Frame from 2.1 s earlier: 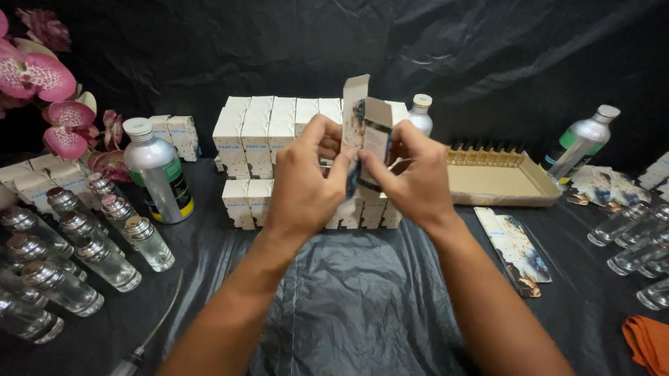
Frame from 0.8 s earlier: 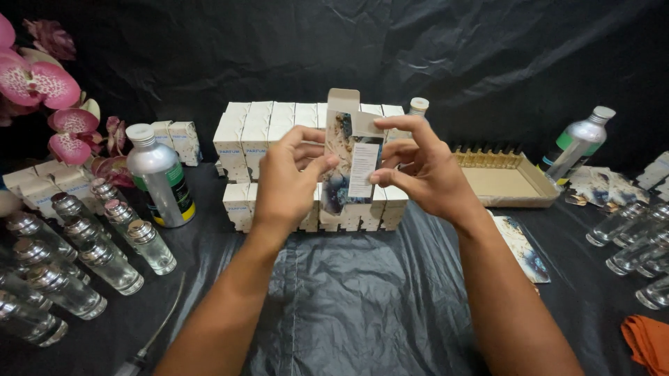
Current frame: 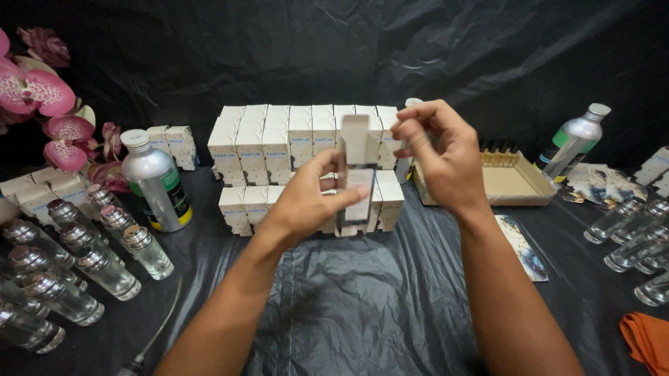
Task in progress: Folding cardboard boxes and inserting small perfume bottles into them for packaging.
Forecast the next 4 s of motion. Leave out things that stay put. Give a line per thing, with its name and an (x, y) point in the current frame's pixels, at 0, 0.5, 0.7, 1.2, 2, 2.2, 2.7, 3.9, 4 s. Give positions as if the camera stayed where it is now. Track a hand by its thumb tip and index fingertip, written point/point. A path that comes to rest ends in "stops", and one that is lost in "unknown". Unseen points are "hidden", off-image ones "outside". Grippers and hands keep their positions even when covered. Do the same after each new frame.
printed cardboard perfume box: (356, 183) (374, 202) (376, 206) (377, 206) (375, 205) (375, 205) (376, 206) (345, 160) (361, 184)
left hand: (363, 192)/(357, 163) (379, 220)/(372, 187) (383, 223)/(374, 189) (387, 223)/(376, 190) (385, 221)/(374, 188) (386, 222)/(375, 190) (385, 222)/(375, 190) (361, 157)/(283, 119) (358, 160)/(305, 102)
right hand: (403, 123)/(400, 115) (382, 142)/(379, 145) (373, 157)/(374, 150) (375, 156)/(372, 150) (379, 158)/(373, 149) (376, 160)/(372, 151) (375, 159)/(373, 152) (372, 194)/(370, 159) (376, 202)/(373, 159)

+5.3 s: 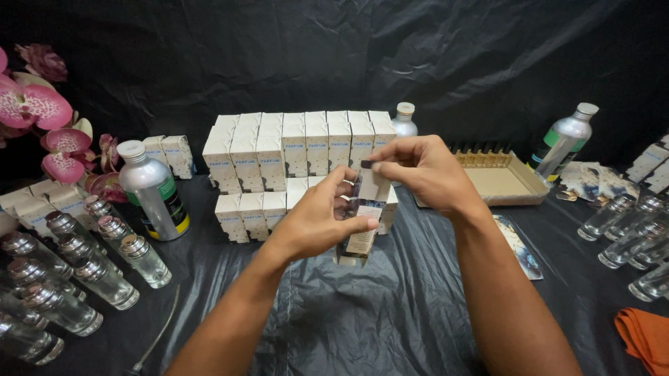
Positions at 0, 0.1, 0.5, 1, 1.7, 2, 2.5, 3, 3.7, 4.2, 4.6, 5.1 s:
printed cardboard perfume box: (365, 213) (366, 214) (365, 214) (365, 213) (367, 215) (364, 212) (363, 189) (361, 192) (358, 197) (351, 184) (396, 196) (440, 216)
left hand: (373, 222)/(361, 185) (377, 224)/(364, 186) (375, 224)/(363, 185) (376, 222)/(363, 183) (378, 226)/(365, 185) (370, 222)/(359, 183) (373, 216)/(345, 145) (370, 208)/(366, 160) (364, 206)/(346, 159) (352, 179)/(325, 154) (382, 222)/(372, 168) (444, 228)/(431, 204)
right hand: (370, 168)/(364, 162) (364, 169)/(363, 166) (371, 170)/(364, 164) (371, 171)/(366, 162) (363, 169)/(362, 164) (373, 173)/(363, 156) (394, 135)/(396, 126) (393, 151)/(381, 143) (369, 164)/(363, 155) (369, 209)/(363, 154) (403, 207)/(399, 145) (453, 144)/(450, 139)

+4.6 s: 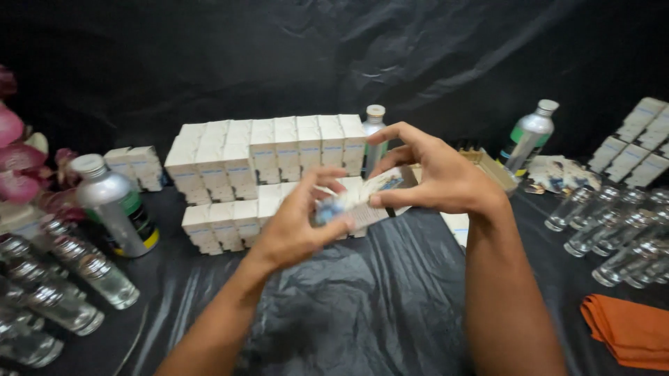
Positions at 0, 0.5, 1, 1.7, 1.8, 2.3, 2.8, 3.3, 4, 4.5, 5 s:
printed cardboard perfume box: (366, 200) (415, 215) (410, 215) (423, 215) (418, 218) (332, 240) (297, 260) (294, 265) (287, 268) (283, 268) (281, 267)
small amber perfume bottle with black cap: (415, 159) (415, 159) (409, 168) (428, 119) (426, 117) (327, 216) hidden hidden hidden hidden hidden
left hand: (353, 226)/(341, 171) (419, 227)/(406, 204) (412, 224)/(404, 201) (424, 226)/(414, 200) (420, 229)/(409, 203) (334, 253)/(320, 222) (298, 267)/(286, 244) (298, 273)/(285, 247) (293, 266)/(285, 241) (287, 262)/(281, 246) (285, 261)/(274, 249)
right hand: (372, 211)/(366, 148) (425, 143)/(421, 138) (412, 161)/(406, 153) (444, 106)/(438, 100) (445, 103)/(440, 92) (337, 199)/(328, 189) (289, 245)/(292, 238) (287, 249)/(287, 246) (300, 256)/(290, 245) (285, 244)/(282, 236) (284, 257)/(287, 251)

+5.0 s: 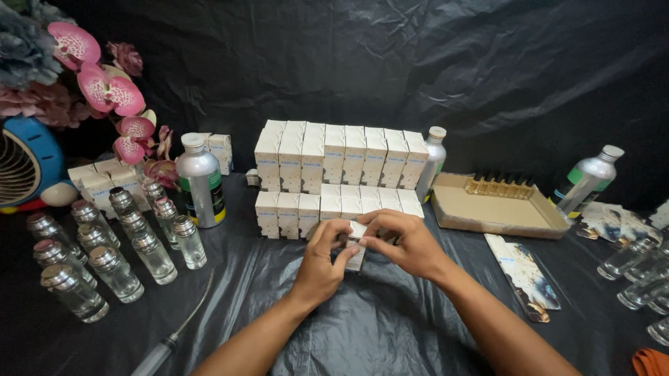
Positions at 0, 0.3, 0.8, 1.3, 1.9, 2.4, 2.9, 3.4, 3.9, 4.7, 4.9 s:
printed cardboard perfume box: (355, 249) (361, 248) (364, 249) (344, 166) (332, 169) (341, 165) (325, 161) stops
printed cardboard perfume box: (528, 275) (528, 275) (528, 275) (528, 275) (528, 275) (528, 275) (528, 275) (524, 273) (541, 259) (397, 182) (382, 173)
left hand: (357, 245)/(349, 233) (344, 247)/(355, 232) (364, 258)/(361, 223) (314, 170)/(312, 145) (317, 166)/(321, 151) (329, 157)/(332, 153) (467, 216)/(469, 207) (508, 287)/(510, 270) (542, 254)/(520, 241) (413, 180)/(401, 154) (398, 169)/(386, 153)
right hand: (362, 240)/(364, 236) (367, 245)/(362, 237) (368, 254)/(366, 238) (349, 167)/(350, 146) (338, 168)/(335, 148) (344, 164)/(341, 144) (475, 207)/(471, 199) (513, 275)/(529, 266) (541, 256)/(545, 248) (398, 218)/(405, 154) (382, 190)/(407, 117)

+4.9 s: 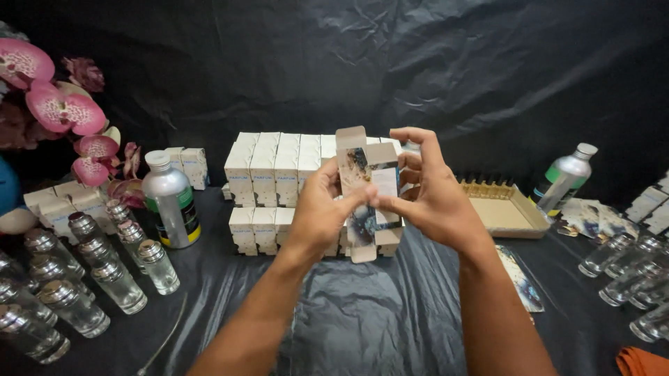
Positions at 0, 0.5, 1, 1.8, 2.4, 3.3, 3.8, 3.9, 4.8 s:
printed cardboard perfume box: (368, 192) (369, 178) (371, 171) (372, 166) (365, 183) (383, 211) (387, 224) stops
left hand: (384, 186)/(371, 169) (375, 179)/(356, 157) (360, 178)/(361, 167) (359, 177)/(360, 170) (351, 179)/(346, 159) (388, 230)/(374, 198) (393, 241)/(381, 206) stops
right hand: (369, 206)/(391, 132) (371, 189)/(377, 171) (372, 180)/(388, 179) (372, 177)/(389, 186) (380, 195)/(384, 150) (422, 148)/(405, 155) (391, 185)/(391, 181) stops

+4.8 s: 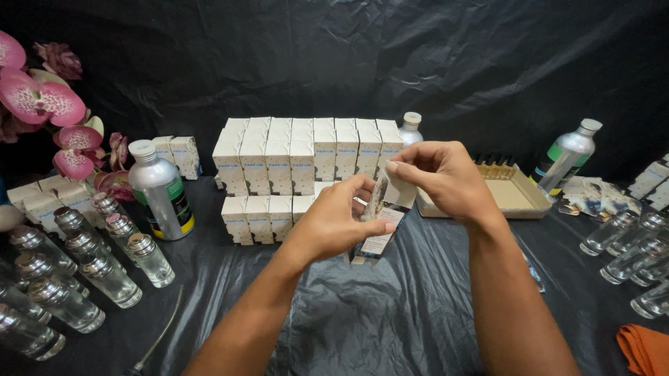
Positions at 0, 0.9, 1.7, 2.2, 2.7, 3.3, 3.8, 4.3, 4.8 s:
printed cardboard perfume box: (384, 212) (384, 213) (366, 178) (383, 208) (384, 204) (386, 218) stops
left hand: (388, 229)/(376, 195) (388, 229)/(376, 197) (375, 187)/(352, 154) (379, 231)/(378, 188) (383, 232)/(375, 193) (397, 235)/(381, 198) (393, 232)/(376, 196) (397, 239)/(381, 201) (401, 241)/(385, 204)
right hand: (388, 169)/(383, 166) (386, 174)/(384, 169) (385, 209)/(380, 157) (384, 234)/(370, 177) (415, 150)/(399, 151) (399, 164)/(395, 160) (398, 171)/(390, 162) (394, 173)/(390, 164) (389, 173)/(389, 168)

